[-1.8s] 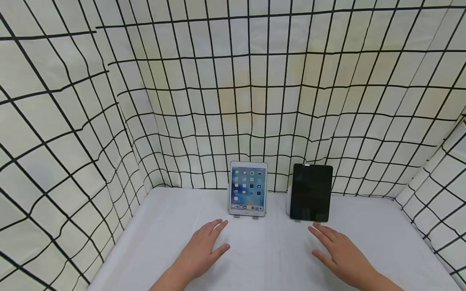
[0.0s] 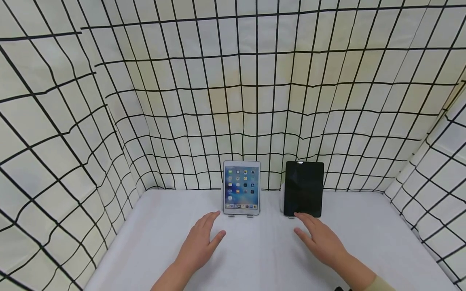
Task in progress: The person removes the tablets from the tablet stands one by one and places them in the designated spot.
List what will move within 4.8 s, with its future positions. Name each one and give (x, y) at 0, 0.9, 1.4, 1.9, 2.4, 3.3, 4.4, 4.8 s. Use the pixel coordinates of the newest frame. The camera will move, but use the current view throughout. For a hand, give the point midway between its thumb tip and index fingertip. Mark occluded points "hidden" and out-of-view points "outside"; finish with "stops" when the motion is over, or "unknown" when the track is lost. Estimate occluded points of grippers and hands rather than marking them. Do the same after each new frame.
left hand: (214, 220) (213, 210) (208, 204) (211, 202) (211, 196) (212, 186) (217, 179) (216, 180)
right hand: (284, 221) (273, 211) (267, 208) (262, 202) (260, 197) (254, 188) (249, 181) (249, 181)

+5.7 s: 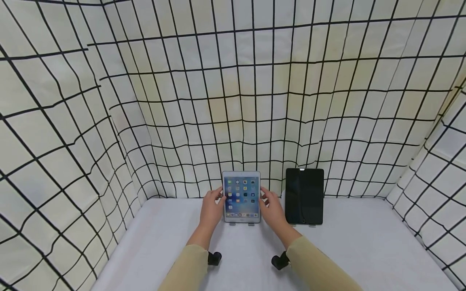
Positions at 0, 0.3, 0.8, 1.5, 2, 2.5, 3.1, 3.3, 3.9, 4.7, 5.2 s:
white tablet with lit screen: (242, 196) (242, 197) (242, 197) (242, 197) (242, 199) (241, 205) (243, 212) (242, 214) (239, 222) (239, 234) (238, 241)
left hand: (216, 190) (214, 192) (214, 193) (214, 192) (214, 193) (212, 198) (212, 204) (212, 206) (209, 213) (211, 224) (209, 232)
right hand: (251, 192) (250, 193) (251, 194) (252, 192) (253, 193) (252, 198) (253, 205) (253, 207) (250, 214) (250, 225) (250, 233)

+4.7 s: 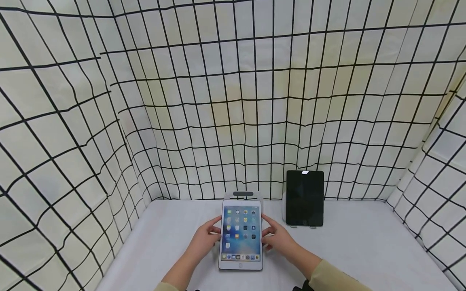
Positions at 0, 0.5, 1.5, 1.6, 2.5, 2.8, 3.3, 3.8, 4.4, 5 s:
white tablet with lit screen: (241, 234) (240, 241) (238, 256) stops
left hand: (213, 224) (212, 232) (209, 245) (209, 246) (209, 249) (210, 248) (211, 250) stops
right hand: (252, 226) (251, 233) (250, 246) (249, 247) (248, 252) stops

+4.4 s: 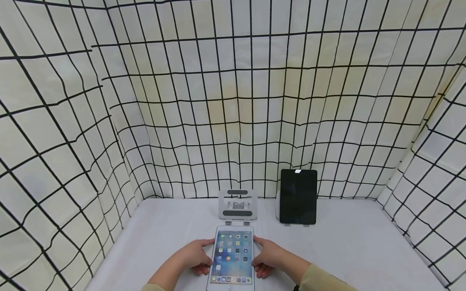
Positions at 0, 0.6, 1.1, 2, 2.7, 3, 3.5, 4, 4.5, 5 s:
left hand: (205, 252) (205, 252) (205, 249) (214, 240) (226, 238) (230, 237) (235, 236) (239, 230) (245, 227) (249, 221)

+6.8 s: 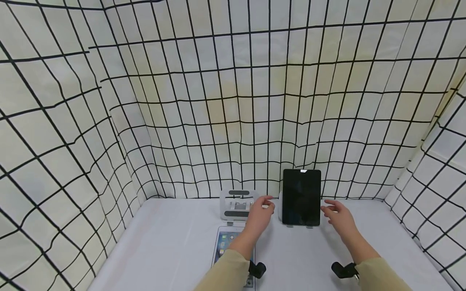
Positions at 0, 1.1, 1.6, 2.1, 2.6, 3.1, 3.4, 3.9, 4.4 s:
left hand: (264, 200) (271, 189) stops
right hand: (313, 203) (311, 191) (310, 189) (310, 189) (310, 189) (311, 190) stops

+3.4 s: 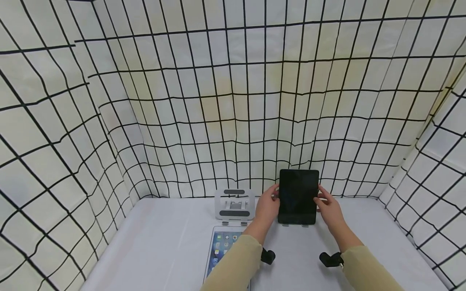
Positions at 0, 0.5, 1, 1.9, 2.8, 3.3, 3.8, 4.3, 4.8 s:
black tablet: (299, 196) (299, 197) (299, 197) (298, 197) (295, 203) (294, 208) (294, 213) (294, 219) (294, 226)
left hand: (269, 190) (269, 190) (270, 189) (269, 188) (266, 193) (263, 197) (263, 202) (263, 207) (263, 213)
right hand: (307, 190) (308, 191) (309, 191) (309, 190) (306, 195) (305, 199) (306, 203) (306, 209) (305, 215)

